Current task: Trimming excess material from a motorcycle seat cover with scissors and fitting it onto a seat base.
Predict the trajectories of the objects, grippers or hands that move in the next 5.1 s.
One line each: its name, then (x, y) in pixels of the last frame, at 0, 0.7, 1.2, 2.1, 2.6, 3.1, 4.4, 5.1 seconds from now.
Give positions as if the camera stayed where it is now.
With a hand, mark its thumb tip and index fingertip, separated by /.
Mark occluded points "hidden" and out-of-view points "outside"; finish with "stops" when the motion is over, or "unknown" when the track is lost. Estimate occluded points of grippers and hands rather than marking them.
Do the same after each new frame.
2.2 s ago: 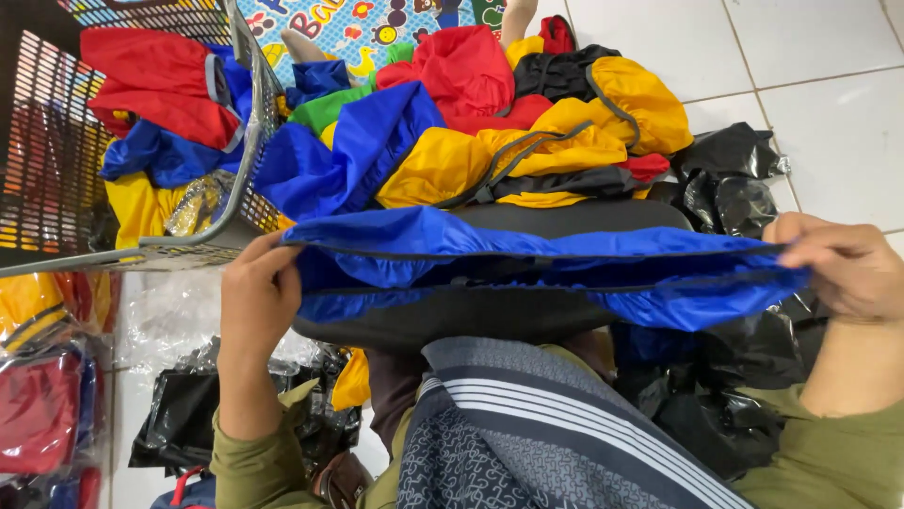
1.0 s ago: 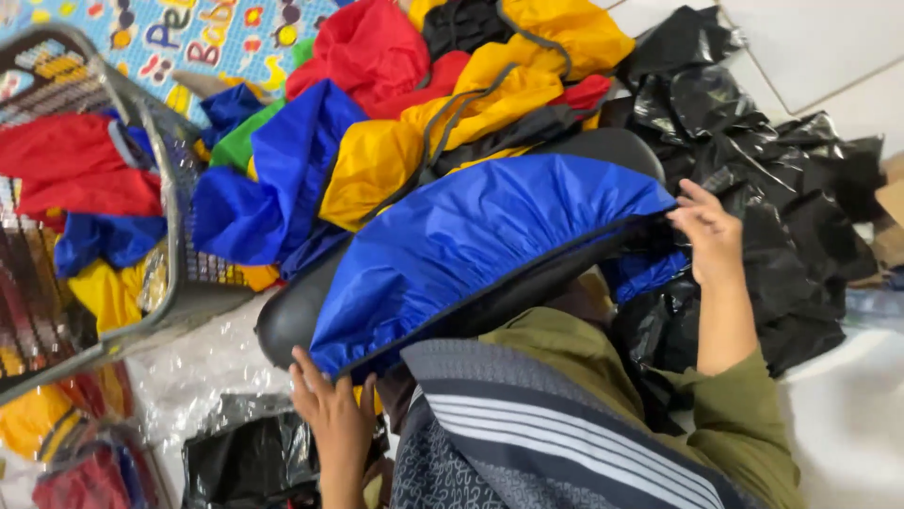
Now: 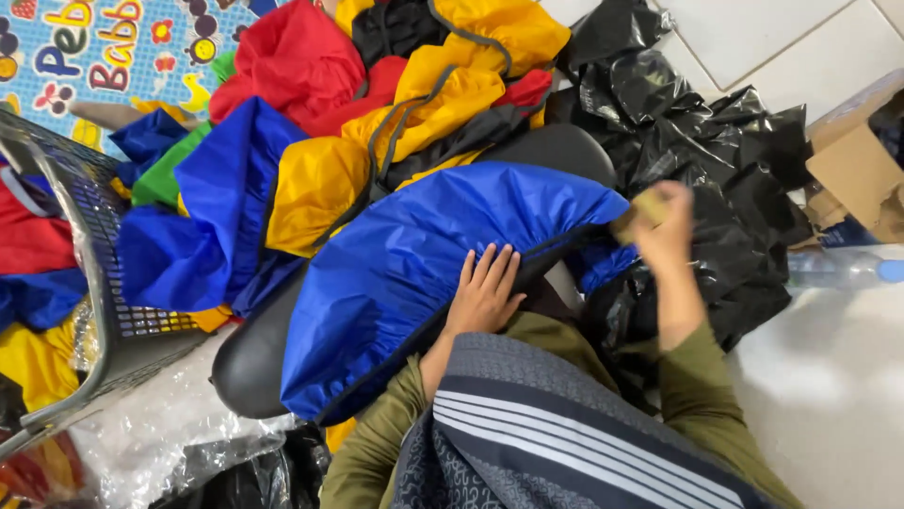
small yellow sponge: (648, 208) (626, 181) (608, 174) (652, 164) (679, 149) (648, 163) (714, 152) (467, 160)
left hand: (525, 295)/(519, 255) (527, 295)/(521, 268) (528, 294)/(521, 257) (525, 297)/(518, 262) (524, 296)/(517, 261) (518, 304)/(517, 282) (448, 309)/(460, 297) (454, 343)/(459, 331)
right hand: (620, 226)/(650, 195) (615, 176)/(632, 153) (598, 175)/(613, 150) (630, 189)/(638, 162) (654, 148)/(671, 135) (633, 174)/(660, 141) (696, 153)/(708, 141) (474, 166)/(464, 157)

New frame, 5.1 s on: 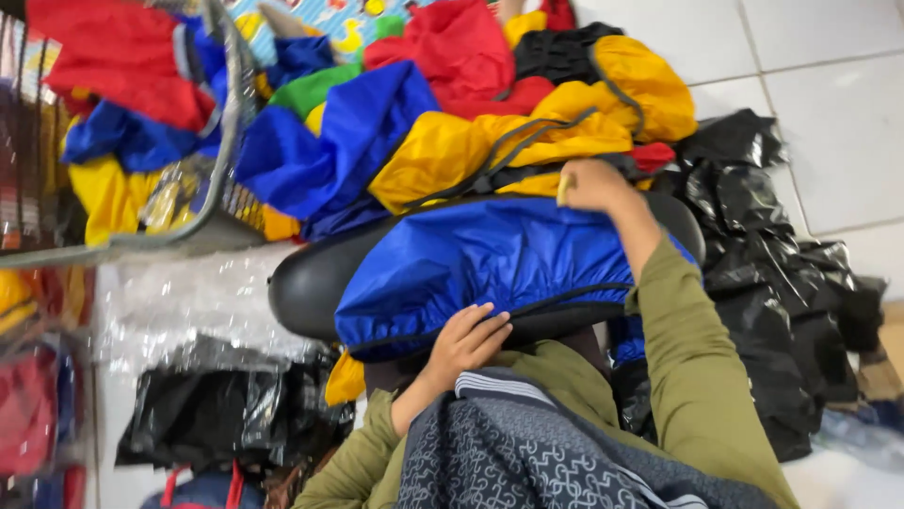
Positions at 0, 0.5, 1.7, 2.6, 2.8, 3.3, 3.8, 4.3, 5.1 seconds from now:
blue elastic seat cover: (501, 269) (510, 265) (473, 252) (433, 274) (426, 268) (462, 266) (490, 271) (473, 272) (483, 262)
small yellow sponge: (565, 188) (593, 271) (615, 295) (613, 322) (621, 310) (652, 314) (678, 269) (673, 286) (684, 284)
left hand: (503, 337)/(511, 328) (390, 355)/(412, 365) (269, 291)/(288, 293) (265, 297)/(275, 300) (255, 281)/(267, 279) (356, 200)/(359, 186) (469, 250)/(454, 223) (553, 231)/(543, 244) (645, 209)/(664, 202)
right hand: (570, 196)/(562, 185) (571, 278)/(577, 249) (630, 256)/(615, 286) (600, 284)/(602, 304) (620, 291)/(609, 271) (647, 275)/(648, 294) (710, 262)/(730, 240) (694, 272)/(691, 253) (693, 266)/(687, 258)

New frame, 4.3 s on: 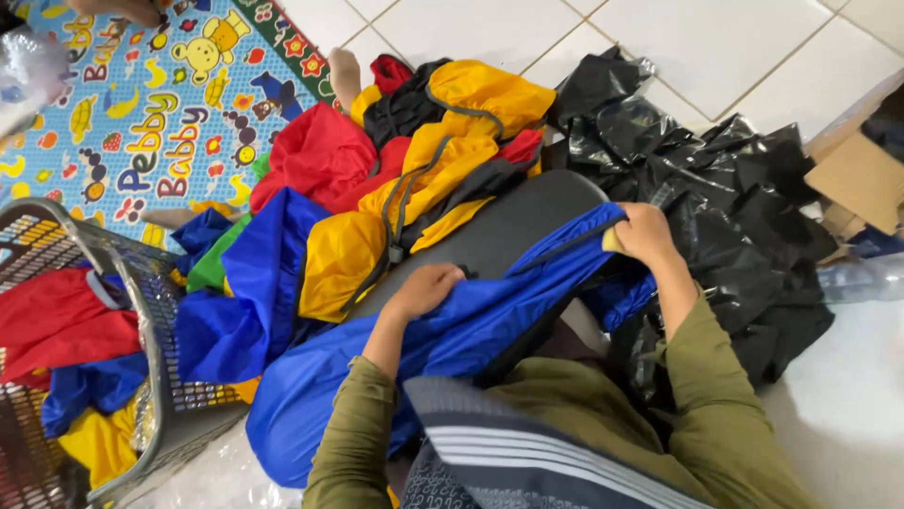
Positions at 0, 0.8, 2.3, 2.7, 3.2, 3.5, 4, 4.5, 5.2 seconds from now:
blue elastic seat cover: (431, 332) (433, 318) (430, 330) (433, 310) (436, 314) (423, 323) (425, 326) (412, 323) (412, 323)
small yellow sponge: (613, 242) (619, 235) (639, 258) (639, 247) (456, 325) (490, 256) (475, 261) (511, 310) (583, 261)
left hand: (464, 267)/(466, 280) (535, 199)/(545, 186) (503, 188)/(502, 189) (401, 276)/(384, 263) (370, 275)/(361, 276) (372, 277)/(373, 268) (416, 297)/(402, 277) (489, 368)/(430, 302) (579, 357)/(593, 350)
right hand: (621, 220)/(610, 205) (616, 216)/(608, 212) (624, 212)/(621, 234) (647, 214)/(645, 236) (456, 323)/(444, 304) (488, 254)/(492, 254) (476, 252)/(481, 244) (496, 277)/(486, 285) (591, 240)/(608, 239)

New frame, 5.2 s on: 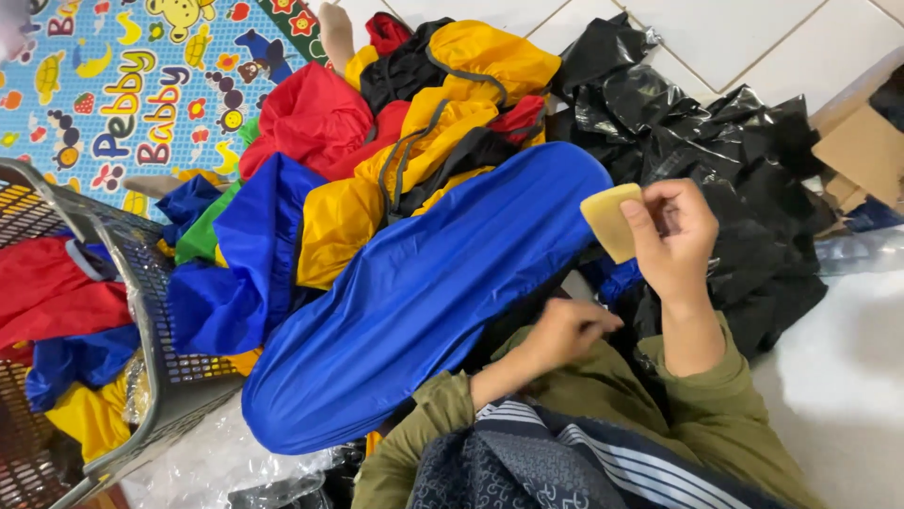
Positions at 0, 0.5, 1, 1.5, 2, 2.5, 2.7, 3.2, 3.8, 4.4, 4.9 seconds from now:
small yellow sponge: (614, 221) (618, 235) (650, 217) (479, 277) (509, 256) (544, 203) (499, 245) (451, 260) (447, 278) (496, 268) (471, 253)
left hand: (601, 321)/(616, 314) (595, 250)/(580, 234) (595, 304)/(626, 279) (496, 315)/(458, 248) (515, 331)/(463, 263) (517, 343)/(471, 273) (517, 344)/(472, 274) (501, 334)/(474, 275) (513, 336)/(472, 287) (513, 345)/(467, 278) (358, 354)/(308, 341)
right hand: (625, 199)/(643, 197) (616, 226)/(634, 224) (644, 201)/(670, 200) (481, 286)/(473, 270) (520, 252)/(522, 234) (543, 212)/(548, 196) (490, 250)/(495, 239) (447, 260)/(440, 260) (437, 295)/(432, 290) (501, 273)/(494, 265) (481, 256)/(476, 240)

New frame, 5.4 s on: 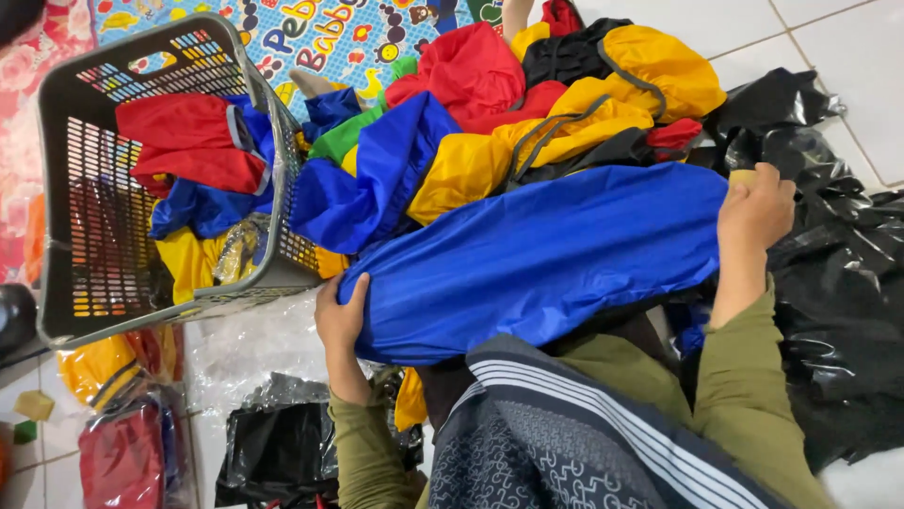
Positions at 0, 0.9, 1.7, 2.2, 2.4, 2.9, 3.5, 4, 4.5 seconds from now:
small yellow sponge: (743, 181) (672, 173) (731, 218) (523, 305) (680, 234) (582, 264) (500, 287) (439, 324) (397, 368)
left hand: (364, 275)/(345, 272) (366, 281)/(348, 278) (393, 297)/(364, 286) (487, 306)/(483, 300) (488, 299)/(482, 299) (502, 322)/(502, 326) (493, 348)/(503, 338) (472, 362)/(478, 342) (477, 357)/(481, 345)
right hand: (731, 185)/(746, 162) (662, 171)/(673, 175) (731, 215)/(740, 224) (534, 307)/(531, 296) (675, 243)/(686, 234) (586, 270)/(588, 262) (508, 287)/(505, 272) (440, 324)/(434, 315) (396, 361)/(396, 352)

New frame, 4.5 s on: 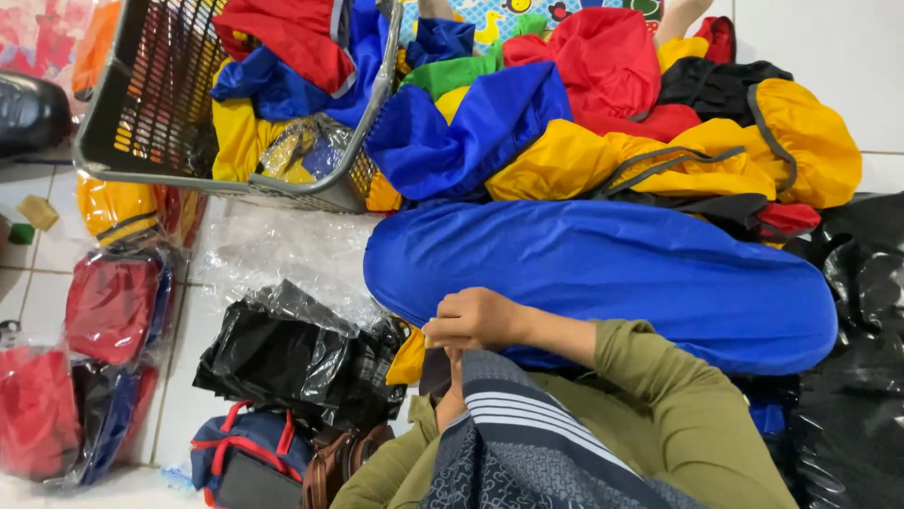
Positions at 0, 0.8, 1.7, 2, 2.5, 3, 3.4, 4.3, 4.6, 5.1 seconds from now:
blue elastic seat cover: (596, 283) (622, 275) (612, 287) (608, 286) (613, 284) (600, 287) (595, 283) (579, 284) stops
small yellow sponge: (429, 336) hidden (468, 197) (451, 269) (498, 281) (572, 266) (825, 335) (849, 330) (541, 310) (840, 342)
left hand: (497, 350)/(505, 340) (495, 297)/(493, 291) (500, 356)/(500, 348) (502, 360)/(498, 348) (447, 309)/(459, 304) (411, 233)/(389, 222) (411, 235)/(385, 227) (400, 235)/(373, 227) stops
right hand: (431, 329)/(433, 320) (417, 180)/(424, 177) (456, 203)/(472, 193) (451, 276)/(464, 266) (507, 298)/(516, 278) (570, 283)/(592, 276) (806, 340)/(836, 345) (822, 320)/(854, 335) (547, 313)/(563, 308) (832, 338)/(863, 353)

